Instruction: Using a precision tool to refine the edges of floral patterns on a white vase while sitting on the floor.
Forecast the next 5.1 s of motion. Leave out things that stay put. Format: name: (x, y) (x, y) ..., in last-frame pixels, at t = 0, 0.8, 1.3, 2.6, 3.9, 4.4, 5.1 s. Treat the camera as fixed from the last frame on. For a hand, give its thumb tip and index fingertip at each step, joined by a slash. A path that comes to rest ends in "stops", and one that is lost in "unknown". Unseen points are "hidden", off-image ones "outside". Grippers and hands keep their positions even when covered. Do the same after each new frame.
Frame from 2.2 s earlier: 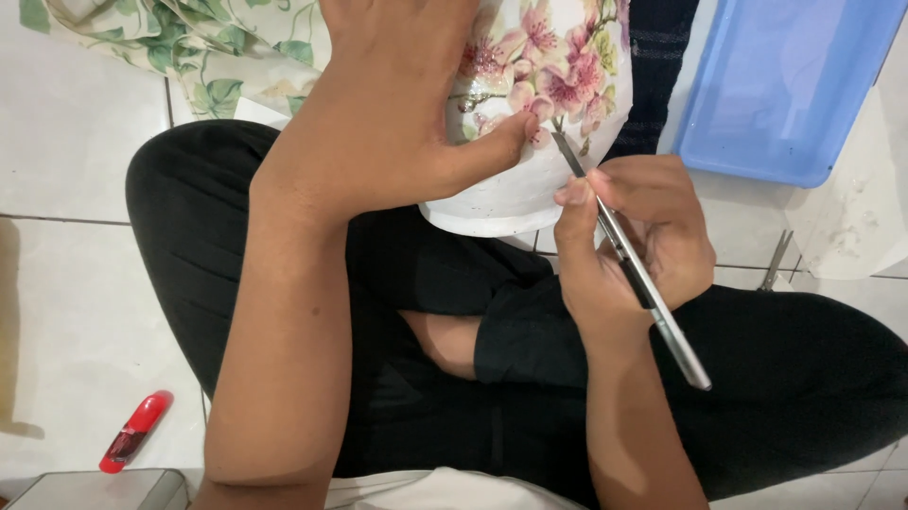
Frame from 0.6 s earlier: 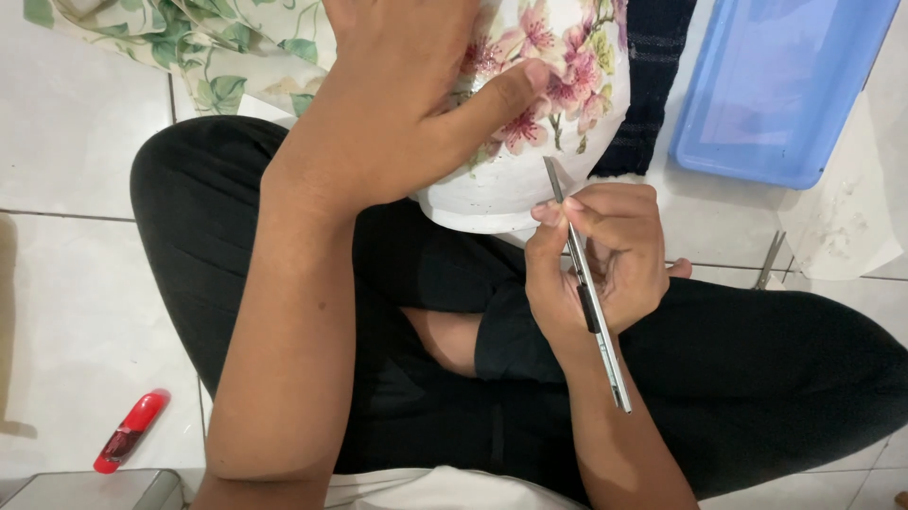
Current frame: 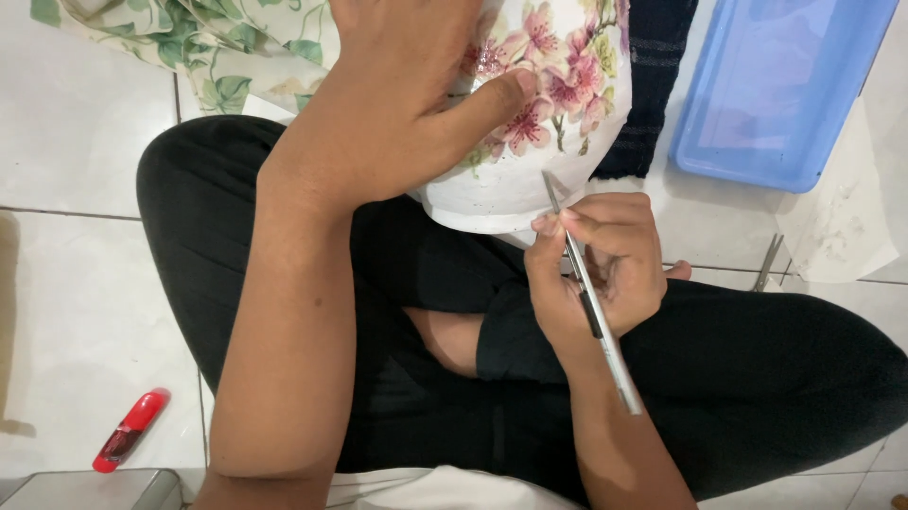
white vase with pink floral pattern: (512, 82) (497, 80) (501, 84) (502, 82) (499, 81) (484, 74) (482, 75)
silver craft knife: (590, 290) (737, 110) (739, 99) (729, 94) (732, 114) (674, 230) (654, 233)
left hand: (513, 90)/outside (510, 105)/outside (525, 123)/outside (520, 159)/outside (529, 138)/outside (537, 118)/outside (525, 111)/outside
right hand: (548, 222)/(571, 218) (632, 91)/(619, 123) (616, 92)/(609, 123) (603, 96)/(604, 122) (612, 101)/(621, 114) (561, 155)/(583, 156) (557, 157)/(577, 160)

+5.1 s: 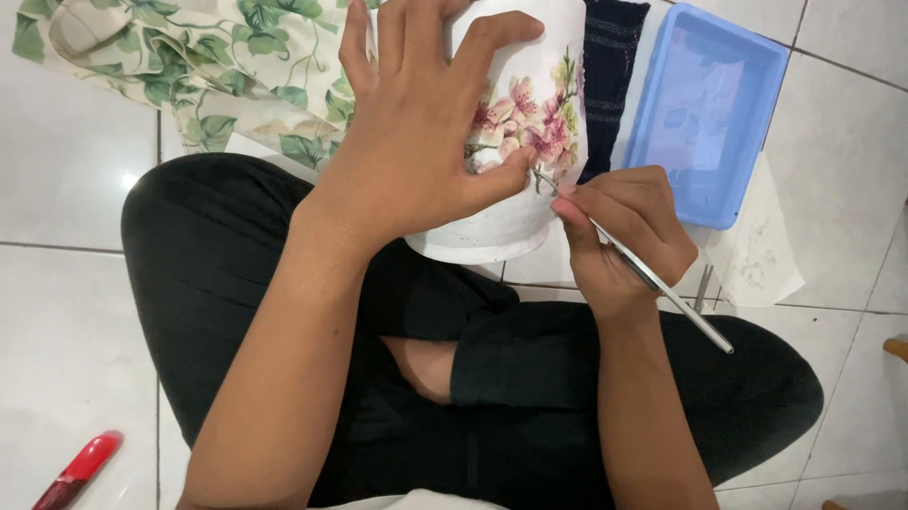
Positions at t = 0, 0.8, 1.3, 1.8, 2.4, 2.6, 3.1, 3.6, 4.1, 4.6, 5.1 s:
silver craft knife: (633, 261) (647, 244) (661, 237) (644, 245) (635, 255) (608, 268) (610, 262) (613, 264) (613, 266) (605, 273) (598, 280)
left hand: (522, 153)/(525, 33) (522, 161)/(529, 33) (523, 165)/(524, 30) (521, 166)/(529, 23) (521, 163)/outside (522, 162)/outside stops
right hand: (548, 193)/(566, 197) (565, 191)/(572, 192) (581, 183)/(585, 182) (561, 189)/(568, 191) (550, 192)/(562, 195) (547, 196)/(560, 200) (546, 195)/(558, 205) (550, 197)/(563, 209) (552, 199)/(567, 214) (551, 205)/(568, 224) (547, 210)/(562, 224)

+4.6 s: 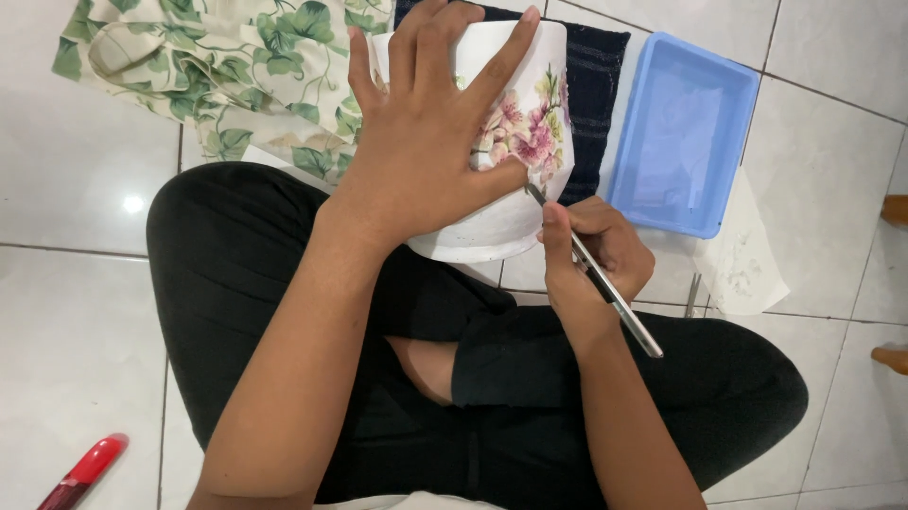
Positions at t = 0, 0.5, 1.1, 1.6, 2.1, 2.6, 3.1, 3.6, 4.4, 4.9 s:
silver craft knife: (593, 269) (587, 276) (589, 274) (587, 276) (591, 276) (587, 279) (592, 286) (593, 293) (560, 276) (565, 282)
left hand: (514, 170)/(531, 25) (514, 171)/(529, 24) (521, 174)/(532, 26) (523, 181)/(524, 12) (521, 178)/(528, 13) (523, 166)/(520, 9) (529, 139)/(497, 0) (518, 146)/(498, 3) (520, 145)/(500, 4) (516, 132)/outside
right hand: (543, 209)/(559, 225) (540, 214)/(554, 226) (541, 218)/(554, 230) (540, 217)/(552, 224) (541, 223)/(556, 234) (540, 226)/(553, 231) (542, 233)/(554, 239) (535, 240)/(544, 251) (528, 211)/(555, 215) (520, 225)/(550, 227)

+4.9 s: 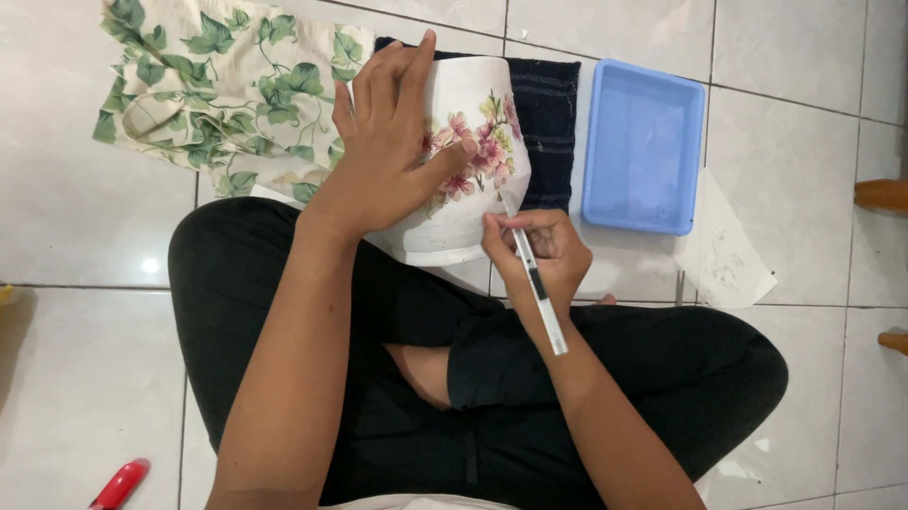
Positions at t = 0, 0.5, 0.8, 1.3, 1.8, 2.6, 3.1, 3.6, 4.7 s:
white vase with pink floral pattern: (443, 162) (431, 170) (455, 157) (485, 164) (512, 195) (509, 203) (495, 200) (481, 194) (476, 205)
silver craft knife: (532, 272) (587, 320) (621, 313) (587, 301) (590, 346) (746, 265) (780, 270) (842, 278) (598, 280)
left hand: (471, 147)/(430, 44) (508, 236)/(523, 166) (570, 248)/(586, 248) (539, 233)/(575, 224) (568, 317)/(565, 293) (442, 161)/(423, 110) (467, 225)/(441, 109) (445, 190)/(417, 83) (444, 96)/(423, 127)
right hand: (487, 226)/(511, 224) (536, 270)/(564, 275) (581, 266)/(600, 266) (580, 251)/(552, 234) (575, 311)/(553, 308) (732, 259)/(716, 288) unknown

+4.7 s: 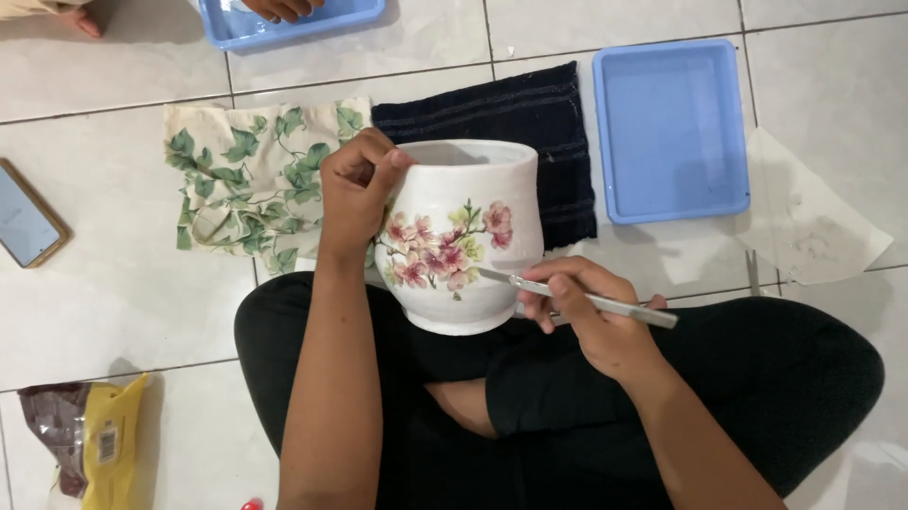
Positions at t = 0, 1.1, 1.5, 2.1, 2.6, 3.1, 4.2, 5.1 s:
white vase with pink floral pattern: (458, 238) (449, 225) (450, 223) (449, 224) (456, 228) (472, 233) (466, 241) (475, 247)
silver craft knife: (579, 296) (576, 282) (561, 293) (546, 297) (581, 294) (615, 267) (563, 352) (615, 280)
left hand: (404, 151)/(395, 181) (471, 260)/(451, 149) (468, 247)/(451, 145) (462, 249)/(451, 147) (424, 234)/(392, 127) (455, 231)/(429, 145) (350, 151)/(396, 181) (472, 241)/(447, 172)
right hand: (560, 276)/(528, 269) (539, 269)/(545, 233) (517, 265)/(526, 255) (502, 268)/(515, 252) (530, 252)/(542, 239) (573, 230)/(569, 214) (516, 327)/(497, 289) (575, 254)/(559, 246)

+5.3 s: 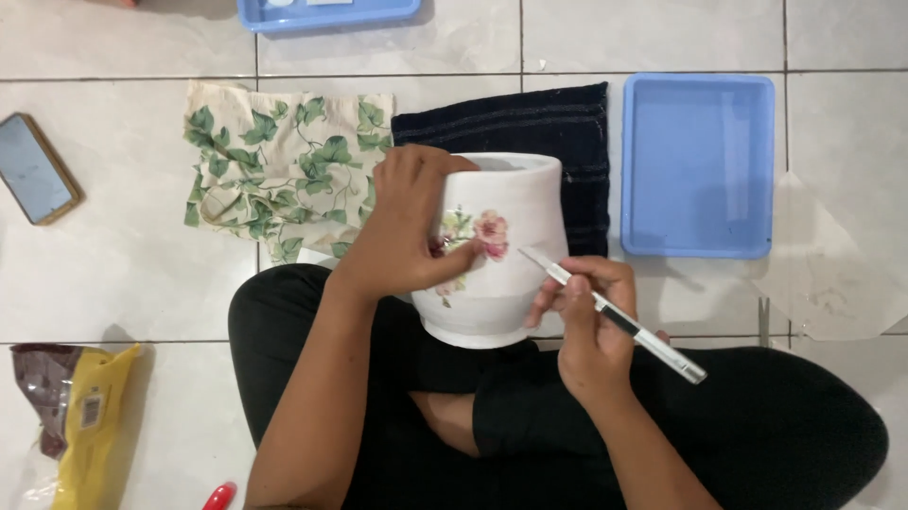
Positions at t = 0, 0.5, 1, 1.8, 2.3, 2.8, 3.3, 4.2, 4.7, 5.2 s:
silver craft knife: (613, 315) (592, 298) (600, 298) (583, 304) (580, 312) (584, 321) (612, 262) (614, 245) (621, 249) (628, 248)
left hand: (489, 254)/(478, 162) (472, 258)/(484, 163) (474, 259)/(481, 166) (482, 243)/(483, 173) (483, 241)/(489, 173) (482, 244)/(491, 174) (480, 245)/(496, 180) (483, 252)/(494, 176) (487, 243)/(493, 177) (488, 242)/(493, 175)
right hand: (577, 278)/(563, 264) (541, 265)/(538, 249) (547, 265)/(545, 256) (528, 271)/(530, 263) (530, 279)/(533, 269) (535, 287)/(537, 277) (554, 259)/(558, 247) (565, 233)/(561, 241) stops

